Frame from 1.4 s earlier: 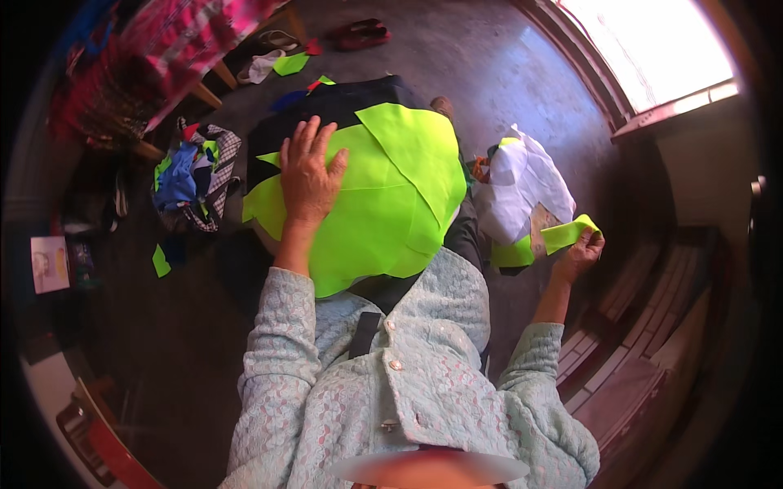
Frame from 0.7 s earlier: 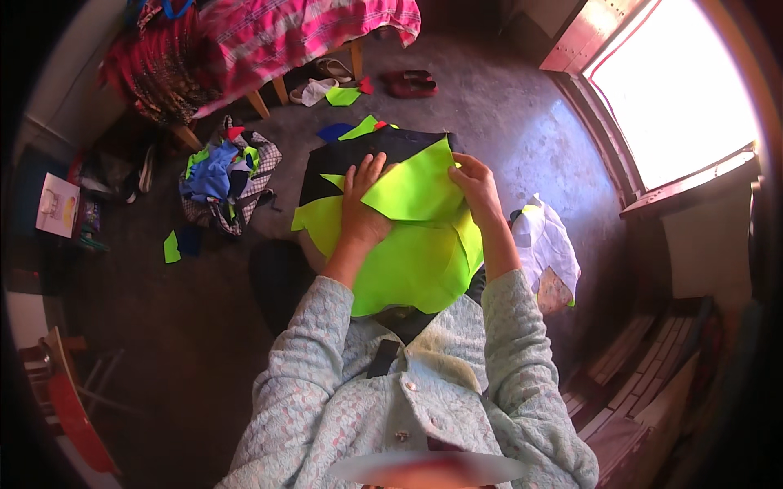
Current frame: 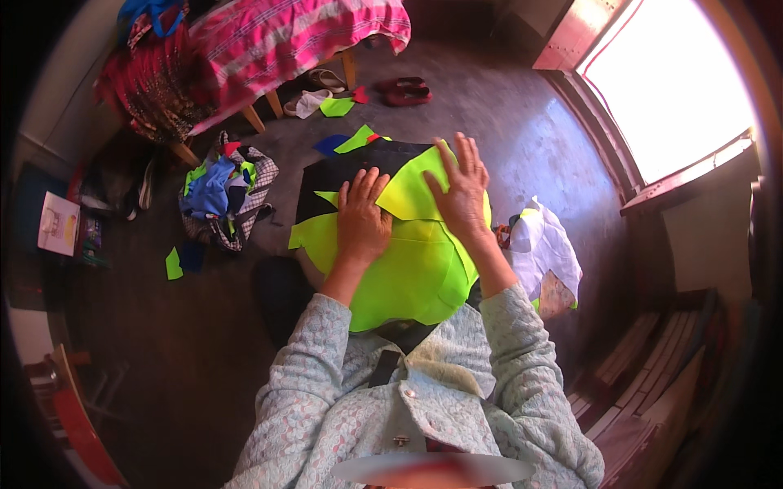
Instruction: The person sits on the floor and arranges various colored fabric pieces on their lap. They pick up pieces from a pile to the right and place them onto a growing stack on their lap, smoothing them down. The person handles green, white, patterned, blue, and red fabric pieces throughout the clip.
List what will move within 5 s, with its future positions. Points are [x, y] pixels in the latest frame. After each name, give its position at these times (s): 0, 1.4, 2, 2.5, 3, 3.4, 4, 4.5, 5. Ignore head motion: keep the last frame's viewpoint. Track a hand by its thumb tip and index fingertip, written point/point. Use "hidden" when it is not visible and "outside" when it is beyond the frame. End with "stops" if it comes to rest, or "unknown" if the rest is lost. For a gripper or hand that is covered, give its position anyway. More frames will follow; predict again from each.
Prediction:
neon green fabric piece: [414, 188] [430, 182] stops
large irregular white fabric piece: [547, 244] [547, 244] [547, 244] [539, 263] [575, 245] [573, 208] [409, 211] [395, 214] [360, 225]
left hand: [383, 204]/[387, 174] [382, 200]/[382, 178] [379, 200]/[378, 179] [379, 200]/[381, 180] [383, 202]/[383, 181] [392, 203]/[389, 179] [320, 194]/[332, 184] [336, 187]/[338, 167] [294, 214]/[292, 198]
right hand: [423, 175]/[437, 142] [481, 241]/[488, 222] [521, 286]/[530, 290] [553, 268]/[551, 269] [610, 252]/[605, 247] [618, 189]/[603, 186] [474, 206]/[457, 193] [443, 263]/[456, 221] [444, 271]/[440, 251]

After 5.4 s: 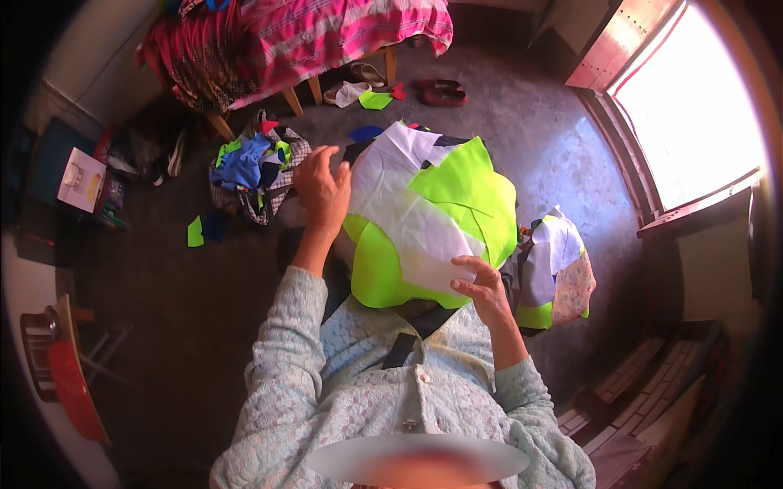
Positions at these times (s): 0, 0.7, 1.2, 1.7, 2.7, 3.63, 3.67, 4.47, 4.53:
left hand: [348, 166]/[336, 149] [414, 184]/[405, 181] [414, 169]/[421, 167] [397, 149]/[411, 146] [369, 133]/[364, 107] [392, 176]/[389, 152] [391, 176]/[389, 152] [413, 273]/[417, 253] [416, 288]/[424, 271]
right hand: [451, 285]/[454, 263] [440, 281]/[437, 263] [440, 278]/[437, 261] [440, 278]/[437, 261] [438, 278]/[435, 261] [460, 278]/[459, 257] [467, 276]/[466, 256] [485, 256]/[484, 240] [483, 256]/[481, 241]

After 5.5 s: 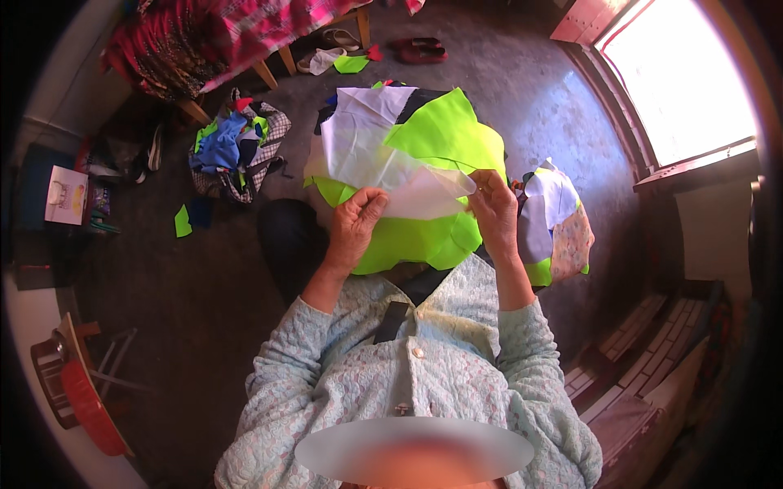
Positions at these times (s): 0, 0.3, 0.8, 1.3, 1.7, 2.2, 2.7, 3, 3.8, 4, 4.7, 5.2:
large irregular white fabric piece: [378, 161] [377, 161] [377, 162] [385, 175] [374, 159] [372, 162] [368, 159] [365, 160] [420, 193] stops
left hand: [385, 201]/[390, 203] [389, 203]/[396, 205] [387, 200]/[398, 205] [394, 206]/[403, 207] [371, 188]/[377, 186] [322, 154]/[313, 150] [298, 158]/[297, 149] [290, 160]/[289, 152] [393, 150]/[382, 120] [399, 158]/[395, 128] stops
right hand: [469, 183]/[470, 180] [474, 183]/[471, 179] [452, 249]/[453, 219] [453, 274]/[453, 257] [414, 218]/[414, 188] [392, 226]/[398, 181] unknown

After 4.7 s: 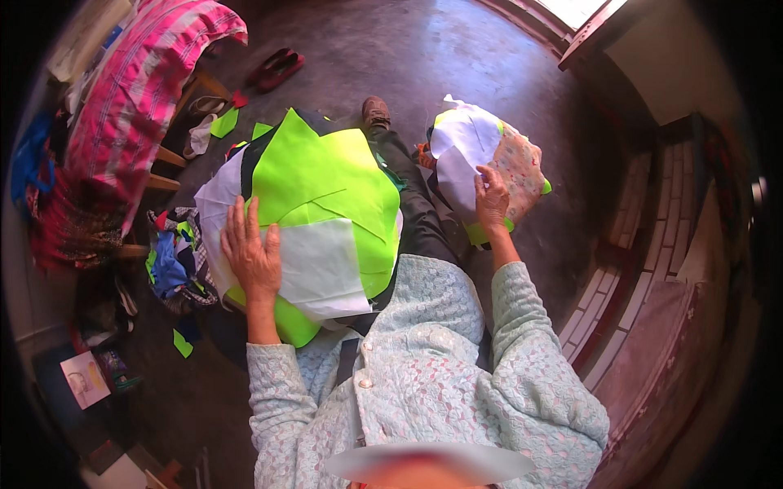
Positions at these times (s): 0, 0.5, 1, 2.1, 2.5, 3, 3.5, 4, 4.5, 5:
small white fabric panel: [458, 181] [459, 180] [464, 177] [269, 168] [260, 170] stops
orange floral fabric piece: [519, 170] [519, 170] [519, 170] [519, 170] [519, 170] [519, 170] [516, 163] [518, 164] [545, 174] [563, 121]
left hand: [273, 226]/[253, 200] [275, 225]/[255, 200] [282, 221]/[260, 196] [282, 224]/[232, 206] [284, 228]/[255, 198] stops
right hand: [474, 178]/[477, 169] [476, 180]/[482, 177] [467, 141]/[462, 136] [281, 167]/[266, 139] [271, 216]/[260, 183] [276, 219]/[263, 192] [493, 189]/[503, 173] [501, 195]/[506, 191] [566, 173]/[564, 171] [606, 83]/[601, 79]

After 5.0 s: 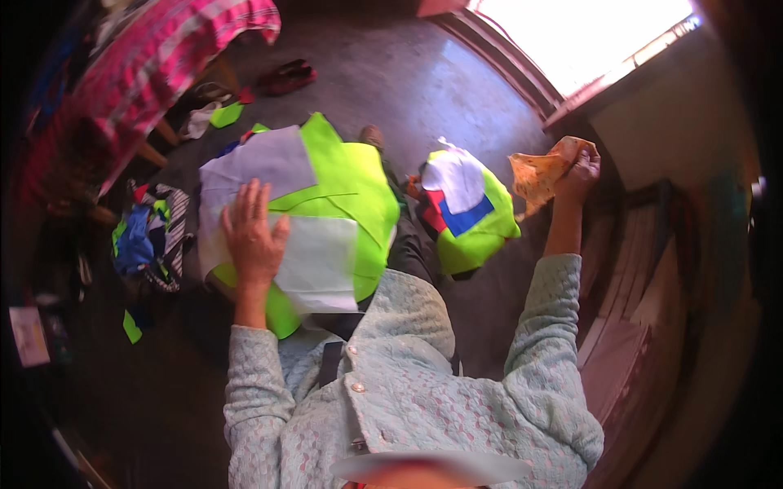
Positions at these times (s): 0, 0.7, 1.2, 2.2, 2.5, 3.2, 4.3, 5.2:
orange floral fabric piece: [544, 171] [246, 100] [291, 178] [298, 173] [310, 163] [304, 158] stops
left hand: [284, 217]/[266, 185] [295, 214]/[273, 186] [293, 213]/[279, 195] [293, 215]/[279, 196] [293, 213]/[268, 186] [290, 214]/[266, 186] [258, 193]/[243, 162] [259, 195]/[243, 166]
right hand: [585, 145]/[582, 141] outside [419, 157]/[409, 152] [364, 145]/[373, 145] [380, 117]/[388, 118] [362, 125]/[372, 99] [297, 192]/[297, 157] [427, 196]/[444, 175]

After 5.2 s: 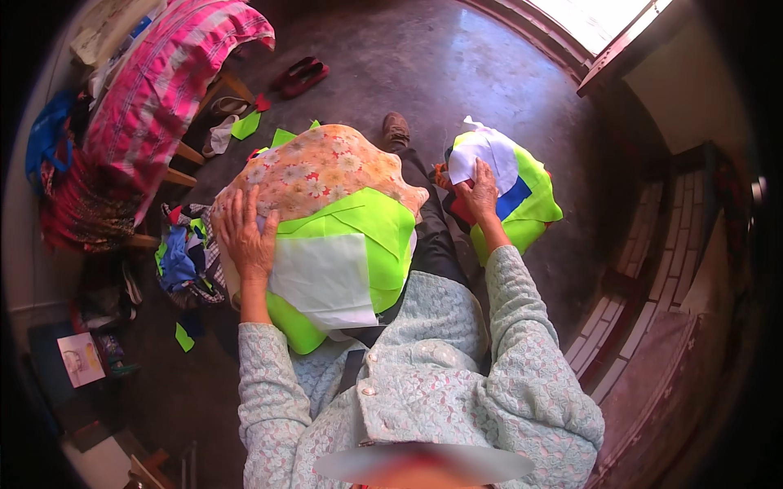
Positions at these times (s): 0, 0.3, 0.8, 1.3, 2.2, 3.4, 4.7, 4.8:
rounded white fabric piece: [485, 159] [488, 160] [503, 184] [504, 185] [247, 248] [243, 227] stops
left hand: [274, 213]/[254, 187] [278, 211]/[257, 185] [281, 208]/[259, 183] [257, 211]/[240, 194] [240, 258]/[220, 238] [272, 222]/[256, 200] [280, 221]/[261, 199] [280, 221]/[262, 199]
right hand: [460, 182]/[476, 157] [470, 170]/[472, 158] [526, 195]/[515, 183] [534, 183]/[523, 165] [307, 287]/[286, 261] [429, 204]/[426, 192] [503, 130]/[500, 130] [499, 128]/[494, 127]

